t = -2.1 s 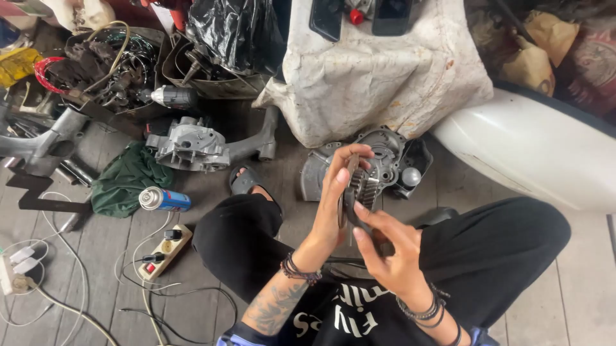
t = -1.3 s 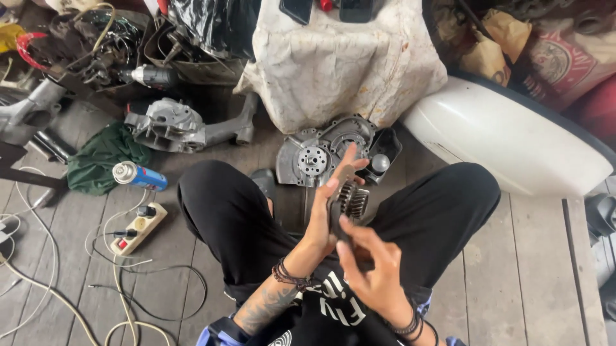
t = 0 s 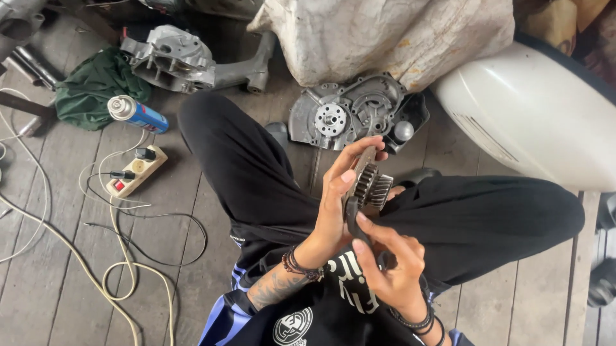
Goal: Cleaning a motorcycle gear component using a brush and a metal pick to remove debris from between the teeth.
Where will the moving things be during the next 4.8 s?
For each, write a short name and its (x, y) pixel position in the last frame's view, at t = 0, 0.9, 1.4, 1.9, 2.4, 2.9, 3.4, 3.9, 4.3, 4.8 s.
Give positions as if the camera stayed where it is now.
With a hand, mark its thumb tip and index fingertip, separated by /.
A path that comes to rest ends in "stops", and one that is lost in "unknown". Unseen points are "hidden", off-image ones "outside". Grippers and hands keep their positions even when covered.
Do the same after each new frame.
metal gear with round plate: (367, 185) (378, 192) (369, 186) (366, 183) (356, 184) (358, 187) (358, 186) (354, 184) stops
left hand: (356, 177)/(379, 140) (368, 182)/(390, 150) (354, 171)/(375, 144) (356, 170)/(365, 141) (350, 178)/(352, 143) (348, 176)/(359, 148) (349, 177)/(359, 147) (343, 173)/(354, 144) (339, 172)/(356, 143) (325, 156)/(355, 134)
right hand: (358, 244)/(361, 219) (368, 241)/(372, 216) (363, 238)/(364, 213) (366, 235)/(366, 213) (361, 243)/(360, 219) (363, 242)/(360, 217) (361, 241)/(363, 218) (357, 248)/(358, 226) (353, 247)/(354, 225) (349, 243)/(346, 226)

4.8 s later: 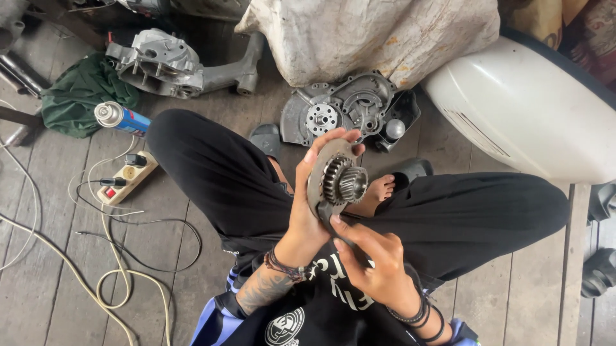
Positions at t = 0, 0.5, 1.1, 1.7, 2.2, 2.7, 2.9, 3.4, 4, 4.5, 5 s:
long dark grey flat tool: (348, 242) (378, 224) (410, 199) (405, 204) (406, 204) (388, 217) (386, 212) (379, 228) (368, 236) (368, 238) (370, 244)
left hand: (312, 154)/(342, 131) (304, 158)/(354, 124) (310, 166)/(357, 128) (309, 170)/(356, 131) (311, 172)/(355, 131) (303, 182)/(337, 130) (302, 184)/(336, 129) (292, 181)/(325, 125) (301, 182)/(331, 127) (316, 185)/(345, 135) (315, 184)/(344, 135)
right hand: (339, 241)/(336, 225) (361, 225)/(346, 212) (373, 208)/(377, 214) (371, 218)/(367, 220) (370, 218)/(368, 216) (357, 228)/(356, 227) (358, 221)/(358, 219) (356, 227)/(354, 220) (361, 237)/(351, 223) (358, 235)/(348, 223) (359, 235)/(353, 229)

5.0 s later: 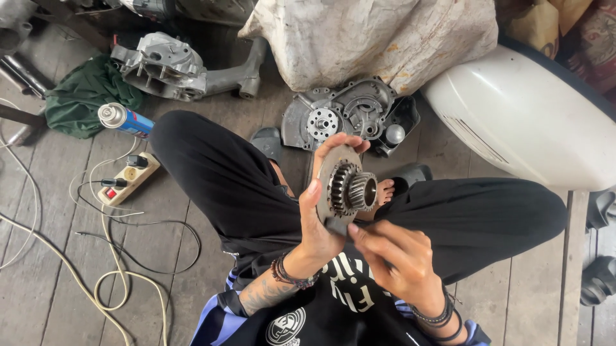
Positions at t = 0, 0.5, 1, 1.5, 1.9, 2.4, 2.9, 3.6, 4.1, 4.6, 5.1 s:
long dark grey flat tool: (370, 247) (379, 244) (369, 250) (368, 249) (364, 251) (362, 238) (355, 249) (360, 238) stops
left hand: (317, 186)/(345, 139) (322, 178)/(346, 136) (325, 187)/(346, 142) (330, 188)/(344, 144) (327, 183)/(345, 143) (320, 178)/(347, 147) (308, 176)/(338, 147) (318, 172)/(343, 144) stops
right hand: (360, 238)/(353, 232) (361, 231)/(361, 229) (355, 239)/(353, 236) (351, 241)/(349, 233) (348, 244)/(349, 237) (348, 233)/(348, 226) (342, 245)/(342, 239) (346, 234)/(346, 225) (344, 241)/(346, 230) stops

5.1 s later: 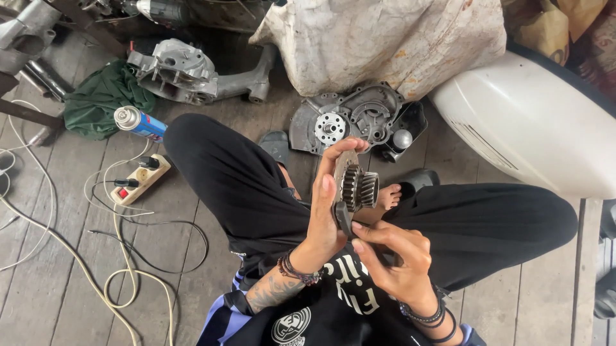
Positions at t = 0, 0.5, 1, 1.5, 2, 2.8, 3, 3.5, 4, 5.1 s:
metal gear with round plate: (354, 187) (355, 186) (354, 187) (348, 185) (348, 185) (344, 186) (348, 188) (346, 187) (342, 188) (341, 192)
long dark grey flat tool: (369, 245) (368, 234) (367, 233) (363, 241) (361, 242) (358, 243) (359, 237) (356, 242) (389, 248) (377, 229)
left hand: (330, 179)/(357, 146) (330, 176)/(356, 143) (330, 173)/(358, 145) (318, 170)/(352, 143) (315, 169)/(352, 142) (307, 168)/(349, 142) (314, 171)/(352, 145) (308, 167)/(345, 133) (304, 176)/(348, 116) (320, 190)/(343, 130)
right hand: (355, 244)/(356, 235) (356, 232)/(359, 219) (353, 230)/(356, 221) (350, 238)/(351, 229) (349, 239)/(351, 231) (347, 237)/(348, 233) (348, 232)/(349, 225) (347, 235)/(346, 230) (377, 249)/(379, 241) (359, 231)/(357, 233)

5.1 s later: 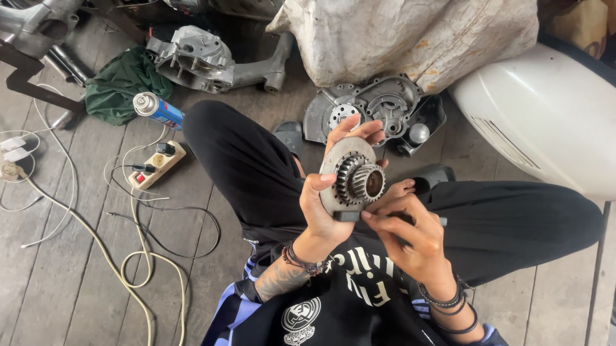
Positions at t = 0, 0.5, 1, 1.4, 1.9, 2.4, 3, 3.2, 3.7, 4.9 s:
left hand: (330, 177)/(356, 115) (333, 178)/(361, 117) (333, 180)/(359, 115) (335, 176)/(365, 118) (326, 168)/(362, 118) (327, 166)/(360, 115) (324, 165)/(359, 115) (328, 168)/(363, 117) (337, 159)/(372, 121) (331, 156)/(369, 125)

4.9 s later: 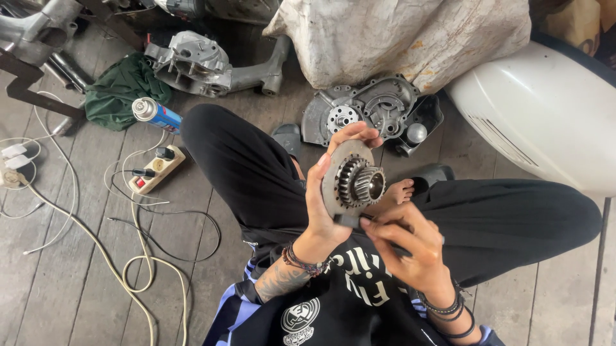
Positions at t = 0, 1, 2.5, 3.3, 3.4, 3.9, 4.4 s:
metal gear with round plate: (352, 183) (352, 182) (357, 188) (359, 182) (361, 182) (378, 187) (397, 205)
long dark grey flat tool: (387, 229) (383, 231) (421, 190) (412, 166) (412, 150) (440, 140) (433, 155)
left hand: (326, 158)/(364, 126) (323, 158)/(362, 124) (328, 188)/(380, 127) (365, 192)/(385, 134) (366, 190)/(384, 133) (389, 219)/(396, 134) (357, 244)/(407, 155)
right hand: (369, 228)/(370, 232) (365, 232)/(364, 229) (398, 215)/(387, 212) (422, 169)/(406, 162) (418, 168)/(412, 154) (431, 149)/(433, 138) (415, 166)/(421, 152)

